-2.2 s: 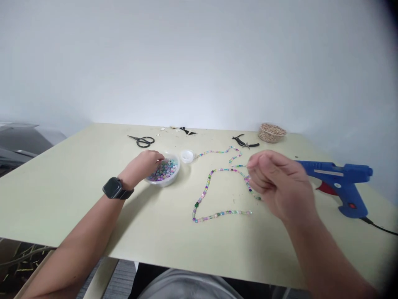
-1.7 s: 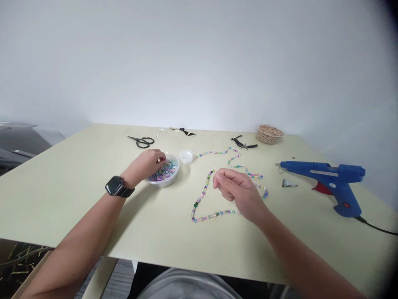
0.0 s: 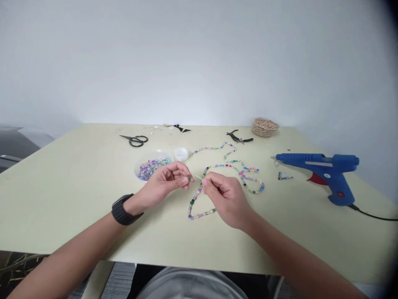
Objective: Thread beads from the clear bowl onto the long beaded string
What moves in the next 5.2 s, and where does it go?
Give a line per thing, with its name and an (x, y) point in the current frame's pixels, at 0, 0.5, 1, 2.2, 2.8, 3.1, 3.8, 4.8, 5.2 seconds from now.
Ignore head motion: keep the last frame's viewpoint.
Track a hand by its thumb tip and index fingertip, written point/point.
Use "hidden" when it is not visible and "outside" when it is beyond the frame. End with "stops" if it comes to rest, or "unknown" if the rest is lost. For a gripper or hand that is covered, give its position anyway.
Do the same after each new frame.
green bead: (190, 177) (191, 180) (192, 181) hidden hidden hidden (242, 199) stops
left hand: (189, 179)/(190, 177) (191, 183)/(192, 179) (193, 185)/(192, 182) (193, 182)/(191, 183) (153, 148)/(155, 148) (156, 150)/(156, 151) (157, 152)/(157, 154) (157, 159)/(161, 159) (156, 159)/(164, 159)
right hand: (204, 182)/(211, 196) (201, 189)/(213, 201) (199, 190)/(213, 201) (195, 184)/(197, 192) (246, 150)/(242, 162) (247, 152)/(241, 160) (273, 141)/(262, 149) (303, 112)/(289, 120) (256, 138)/(254, 145)

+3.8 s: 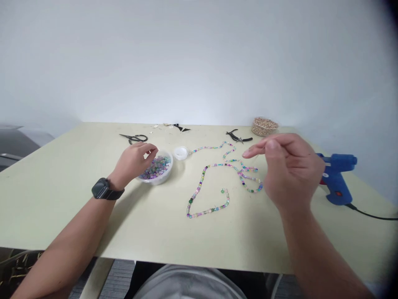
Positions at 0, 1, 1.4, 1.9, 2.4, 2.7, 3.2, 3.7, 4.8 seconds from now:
turquoise bead: hidden hidden hidden hidden hidden (186, 171) (188, 176) (191, 178) (192, 180)
left hand: (156, 151)/(157, 153) (156, 158)/(161, 158) (155, 158)/(164, 158) (161, 163)/(164, 168) (172, 164)/(170, 163) (184, 173)/(186, 170) (189, 179)/(189, 176) (191, 181)/(191, 179) (194, 182)/(192, 180)
right hand: (270, 140)/(259, 148) (300, 111)/(286, 119) (254, 137)/(252, 144) (231, 150)/(229, 158) (217, 164)/(225, 178) (208, 169)/(210, 178) (209, 174)/(208, 185) (206, 185)/(213, 192) (204, 190)/(211, 194)

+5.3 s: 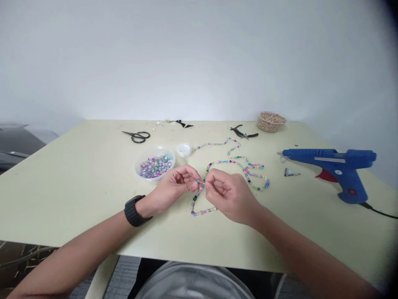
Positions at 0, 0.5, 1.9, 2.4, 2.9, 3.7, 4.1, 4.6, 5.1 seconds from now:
turquoise bead: (198, 181) (199, 183) (236, 186) (254, 195) hidden hidden hidden hidden hidden
left hand: (200, 184)/(199, 180) (202, 185)/(197, 185) (197, 180)/(201, 182) (177, 159)/(182, 161) (157, 145)/(159, 146) (197, 185)/(200, 188) (196, 185)/(198, 187) (188, 175)/(189, 175) (157, 158)/(161, 161)
right hand: (207, 190)/(215, 194) (203, 188)/(210, 196) (258, 141)/(241, 157) (332, 121)/(298, 138) (264, 142)/(277, 166) (202, 192)/(219, 202) (205, 185)/(206, 197) (207, 182)/(205, 193) (207, 185)/(205, 194)

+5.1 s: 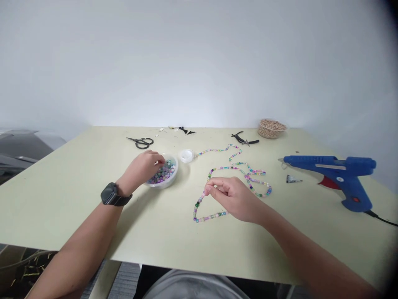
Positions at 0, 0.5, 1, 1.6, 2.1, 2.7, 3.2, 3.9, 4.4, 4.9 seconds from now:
small grey-green bead: hidden hidden (189, 174) (197, 182) (197, 183) (198, 184) stops
left hand: (160, 163)/(164, 166) (168, 166)/(171, 169) (188, 175)/(185, 172) (195, 185)/(195, 181) (196, 187)/(195, 183) stops

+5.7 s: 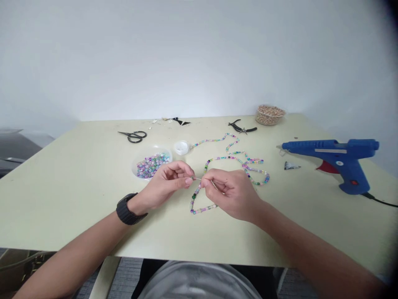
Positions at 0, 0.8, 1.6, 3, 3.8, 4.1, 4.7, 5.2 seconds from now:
pink-purple bead: hidden hidden hidden hidden (179, 161) (192, 173) (196, 178) (196, 180)
left hand: (193, 182)/(191, 178) (195, 185)/(193, 179) (196, 182)/(195, 184) (152, 153)/(154, 154) (177, 162)/(177, 160) (189, 175)/(191, 172) (194, 181)/(197, 179) (196, 182)/(197, 180)
right hand: (207, 184)/(206, 191) (205, 186)/(207, 194) (200, 185)/(204, 196) (291, 117)/(277, 137) (217, 168)/(231, 183) (207, 184)/(223, 195) (203, 188)/(219, 197) (203, 190)/(220, 198)

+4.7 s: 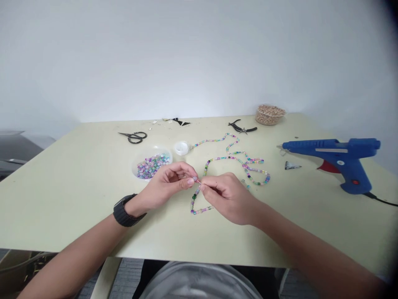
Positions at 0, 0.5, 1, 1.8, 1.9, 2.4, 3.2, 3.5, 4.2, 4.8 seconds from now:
pink-purple bead: (195, 179) (195, 180) (196, 181) (197, 185) (197, 185) (195, 188) hidden hidden hidden hidden
left hand: (194, 181)/(196, 179) (195, 183)/(197, 181) (195, 183)/(197, 181) (197, 187)/(197, 184) (197, 188)/(197, 184) (195, 186)/(195, 190) (197, 184)/(195, 187) (198, 183)/(197, 186) (154, 155)/(157, 153) (154, 158)/(160, 160)
right hand: (203, 188)/(219, 198) (203, 190)/(220, 198) (203, 191)/(220, 198) (199, 189)/(214, 202) (200, 190)/(213, 204) (198, 192)/(200, 206) (201, 199)/(202, 208) (204, 192)/(217, 202) (275, 124)/(256, 140) (228, 149)/(237, 171)

